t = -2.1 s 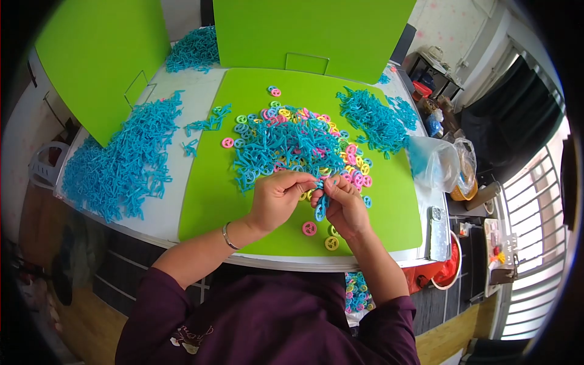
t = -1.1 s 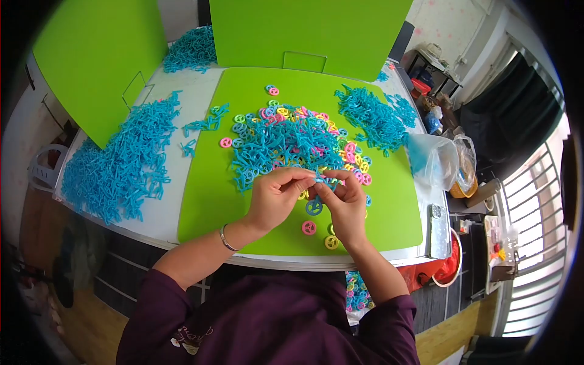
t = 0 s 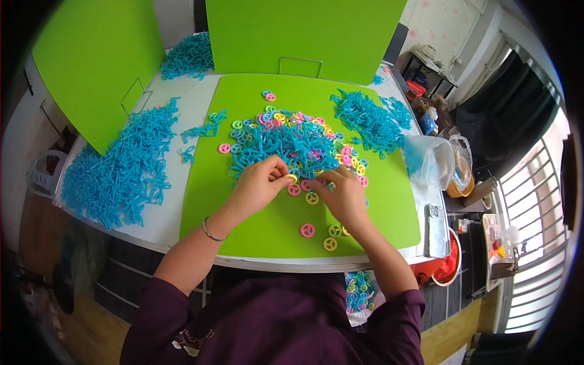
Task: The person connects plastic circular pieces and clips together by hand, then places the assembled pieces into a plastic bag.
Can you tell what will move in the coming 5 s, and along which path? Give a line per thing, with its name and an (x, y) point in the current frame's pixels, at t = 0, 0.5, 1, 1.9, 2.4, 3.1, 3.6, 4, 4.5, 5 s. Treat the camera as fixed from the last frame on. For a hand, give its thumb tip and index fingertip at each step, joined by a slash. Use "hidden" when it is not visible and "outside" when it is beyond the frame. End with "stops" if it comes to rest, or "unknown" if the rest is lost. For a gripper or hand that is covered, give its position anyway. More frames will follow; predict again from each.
yellow plastic wheel: (291, 178) (298, 172) (302, 178) (301, 174) (307, 189) (316, 212) (317, 216) (313, 215) hidden hidden
teal plastic clip: hidden (319, 172) (304, 187) (307, 188) (330, 184) (318, 197) (317, 203) (315, 202) hidden hidden
teal plastic clip: hidden hidden hidden hidden hidden hidden hidden hidden (249, 182) (295, 181)
left hand: (292, 180)/(285, 177) (292, 169)/(296, 167) (297, 173)/(301, 172) (295, 172)/(301, 169) (307, 198)/(309, 192) (302, 187)/(300, 191) (301, 184)/(300, 189) (309, 187)/(298, 193) (251, 196)/(246, 178) (294, 169)/(299, 165)
right hand: (316, 184)/(322, 180) (319, 177)/(319, 166) (303, 190)/(302, 184) (317, 190)/(315, 175) (335, 180)/(329, 180) (313, 196)/(315, 188) (314, 186)/(315, 186) (318, 184)/(316, 186) (381, 288)/(369, 276) (306, 197)/(306, 175)

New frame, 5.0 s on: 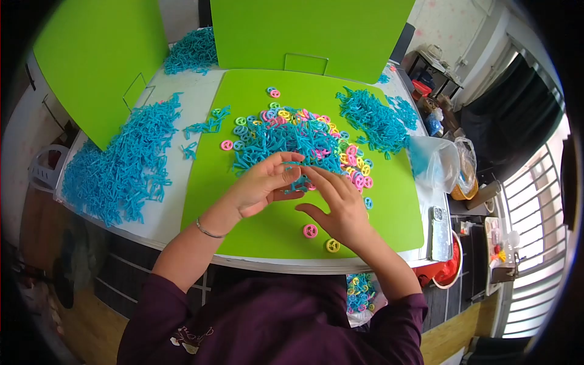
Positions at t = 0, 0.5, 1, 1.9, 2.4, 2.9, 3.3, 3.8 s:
teal plastic clip: (299, 181) (321, 187) (320, 200) (319, 196) (319, 194) (320, 191) (314, 196) (311, 199)
blue plastic wheel: hidden (282, 191) (306, 191) (308, 189) (310, 186) (310, 186) (310, 189) (305, 189)
left hand: (298, 169)/(303, 164) (279, 199)/(283, 184) (303, 184)/(304, 188) (300, 184)/(301, 186) (303, 183)/(300, 186) (312, 191)/(311, 181) (304, 181)/(311, 179) (301, 179)/(304, 184)
right hand: (310, 198)/(310, 175) (323, 187)/(317, 178) (316, 192)/(315, 191) (317, 186)/(320, 190) (321, 184)/(324, 187) (324, 182)/(325, 184) (319, 191)/(319, 182) (317, 196)/(314, 186)

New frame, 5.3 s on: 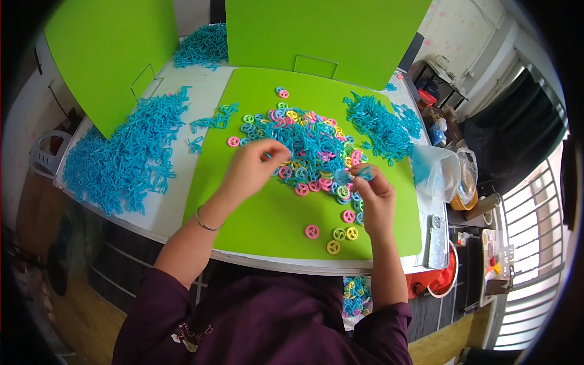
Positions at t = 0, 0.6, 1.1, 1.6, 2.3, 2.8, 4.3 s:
teal plastic clip: (361, 173) (357, 174) (336, 180) (324, 187) (322, 189) (323, 188) hidden
blue plastic wheel: (342, 176) (345, 188) (330, 197) (313, 200) (317, 199) (321, 198) hidden
blue plastic wheel: hidden hidden (285, 171) (316, 180) (316, 182) (320, 181) hidden
left hand: (286, 158)/(284, 154) (293, 180)/(293, 169) (285, 175)/(283, 165) (312, 177)/(316, 172) (311, 178)/(320, 174) (313, 179)/(323, 174) (298, 199)/(299, 182)
right hand: (353, 177)/(354, 168) (357, 174)/(354, 166) (338, 184)/(335, 179) (322, 190)/(319, 181) (322, 194)/(323, 179) (325, 194)/(328, 178) (343, 178)/(344, 167)

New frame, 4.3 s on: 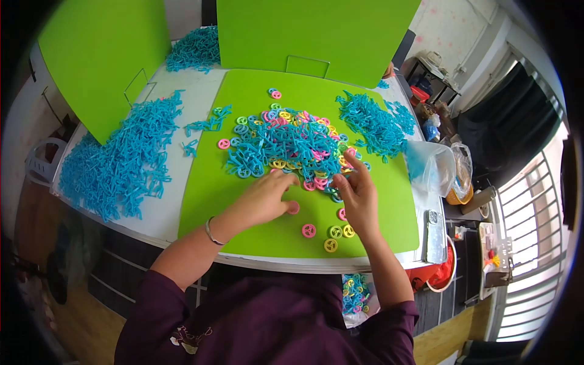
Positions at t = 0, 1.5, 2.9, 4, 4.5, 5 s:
pink plastic wheel: (309, 184) (311, 181) (335, 217) (329, 216) (331, 214) (325, 218)
teal plastic clip: hidden (319, 190) (335, 201) (328, 202) (330, 200) (322, 194)
left hand: (293, 198)/(294, 181) (306, 179)/(310, 173) (315, 194)/(312, 191) (318, 185)/(321, 179) (317, 187)/(321, 173) (307, 183)/(318, 181)
right hand: (338, 177)/(338, 166) (318, 195)/(318, 176) (337, 189)/(331, 188) (332, 186)/(325, 187) (335, 187)/(331, 188) (329, 196)/(330, 188)

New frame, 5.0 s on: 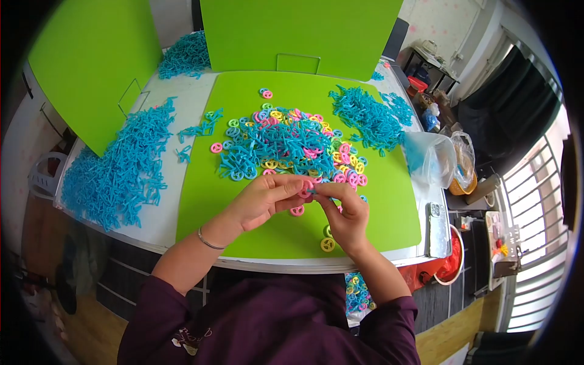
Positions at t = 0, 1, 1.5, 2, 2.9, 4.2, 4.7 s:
pink plastic wheel: (318, 217) (307, 226) (306, 227) (321, 223) hidden hidden hidden
teal plastic clip: (312, 193) (307, 213) (310, 213) (321, 208) hidden hidden hidden
pink plastic wheel: (306, 189) (297, 206) (299, 201) (311, 194) hidden hidden hidden
pink plastic wheel: (297, 210) (297, 210) (297, 210) (297, 210) (297, 209) (307, 187) (301, 181)
left hand: (296, 183)/(309, 180) (300, 196)/(300, 201) (300, 193)/(304, 192) (303, 196)/(310, 196) (298, 214)/(299, 201) (301, 183)/(304, 185) (295, 178)/(300, 178)
right hand: (320, 195)/(320, 187) (306, 204)/(305, 200) (310, 201)/(309, 198) (321, 192)/(315, 192) (386, 289)/(375, 274) (305, 196)/(305, 183) (312, 193)/(311, 187)

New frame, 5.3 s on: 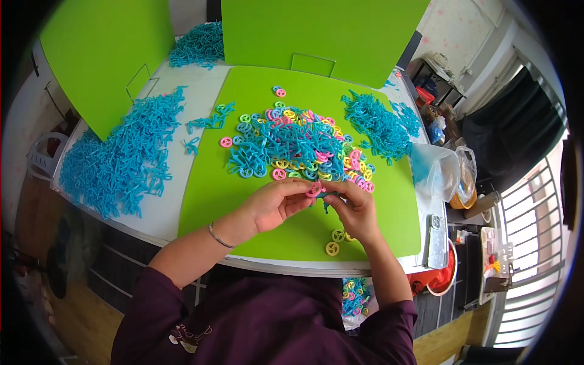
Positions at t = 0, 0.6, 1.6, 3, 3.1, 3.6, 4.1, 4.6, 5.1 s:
pink plastic wheel: (314, 189) (314, 195) (314, 188) hidden hidden (329, 203) (314, 203) (343, 234) (372, 265)
teal plastic clip: (325, 200) (321, 202) (319, 201) (370, 172) (367, 170) (336, 187) (324, 193) (323, 194) (390, 261)
pink plastic wheel: hidden hidden hidden (326, 185) (320, 183) (310, 183) (315, 189) (319, 188) hidden
left hand: (305, 185)/(312, 185) (307, 188)/(311, 188) (307, 184)/(309, 185) (321, 196)/(326, 185) (318, 198)/(324, 186) (311, 185)/(309, 181) (313, 184)/(317, 180) (312, 190)/(320, 186) (298, 200)/(297, 174)
right hand: (326, 199)/(324, 184) (325, 198)/(324, 190) (323, 191)/(322, 186) (365, 177)/(370, 175) (363, 178)/(364, 167) (333, 189)/(329, 182) (320, 200)/(318, 185) (324, 201)/(325, 181) (378, 272)/(374, 258)

